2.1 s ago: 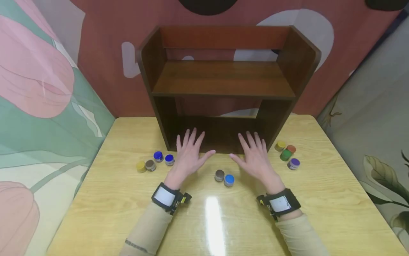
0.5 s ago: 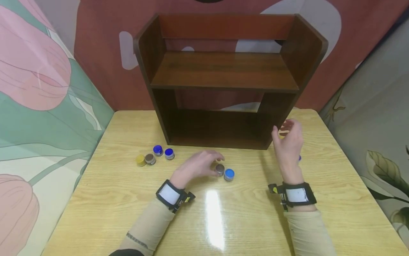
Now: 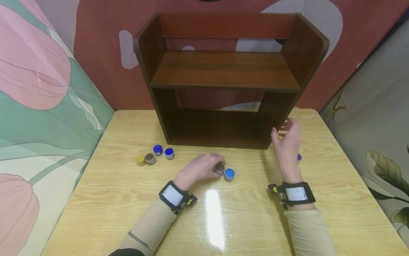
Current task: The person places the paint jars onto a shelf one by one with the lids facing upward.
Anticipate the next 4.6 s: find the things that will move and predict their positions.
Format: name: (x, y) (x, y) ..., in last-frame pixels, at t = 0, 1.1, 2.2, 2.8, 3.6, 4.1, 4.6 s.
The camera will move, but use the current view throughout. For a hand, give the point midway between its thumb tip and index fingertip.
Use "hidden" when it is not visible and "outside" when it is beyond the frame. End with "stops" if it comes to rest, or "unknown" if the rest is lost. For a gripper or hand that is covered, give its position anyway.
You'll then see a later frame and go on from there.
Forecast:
brown-lidded paint jar: (220, 169) (218, 164) (212, 152) (208, 145) (203, 138) (200, 134) (196, 132)
left hand: (224, 171) (223, 165) (218, 153) (213, 146) (207, 138) (204, 134) (200, 132)

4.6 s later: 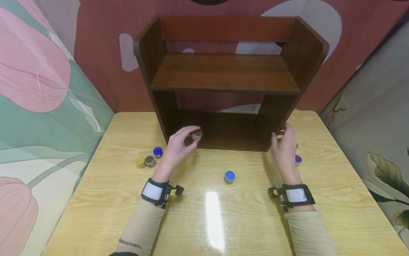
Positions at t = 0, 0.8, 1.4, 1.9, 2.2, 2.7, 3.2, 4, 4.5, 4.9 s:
brown-lidded paint jar: (196, 134) (191, 133) (189, 133) (189, 131) (189, 131) (190, 128) (187, 121) (181, 112) (176, 103) (174, 97)
left hand: (200, 134) (196, 133) (193, 132) (192, 131) (193, 130) (194, 127) (191, 121) (184, 112) (179, 103) (178, 96)

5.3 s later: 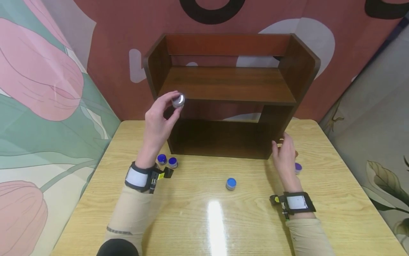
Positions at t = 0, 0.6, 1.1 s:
brown-lidded paint jar: (178, 100) (178, 94) (177, 90)
left hand: (181, 100) (181, 94) (180, 90)

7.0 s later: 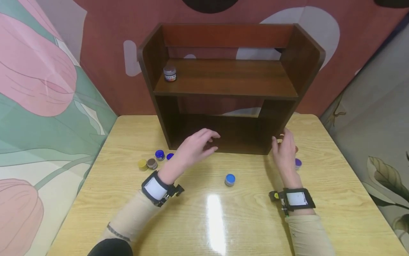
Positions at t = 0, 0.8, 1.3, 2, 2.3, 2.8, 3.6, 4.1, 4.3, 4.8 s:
light blue paint jar: (230, 180) (230, 179) (230, 180) (228, 177) (227, 172) (225, 158) (218, 148) (213, 143) (212, 142) (212, 138)
left hand: (220, 144) (233, 180) (235, 179) (233, 178) (233, 174) (230, 159) (221, 148) (216, 143) (215, 142) (215, 138)

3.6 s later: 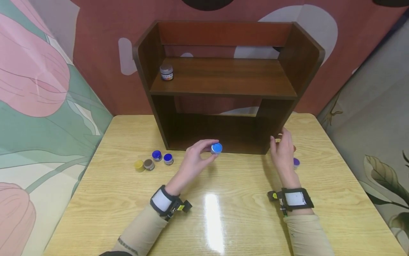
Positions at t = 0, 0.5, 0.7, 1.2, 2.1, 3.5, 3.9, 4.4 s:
light blue paint jar: (217, 149) (211, 143) (210, 143) (210, 138) (205, 127) (201, 102) (201, 96) (198, 87)
left hand: (220, 148) (215, 143) (213, 142) (213, 138) (208, 126) (203, 100) (204, 95) (201, 87)

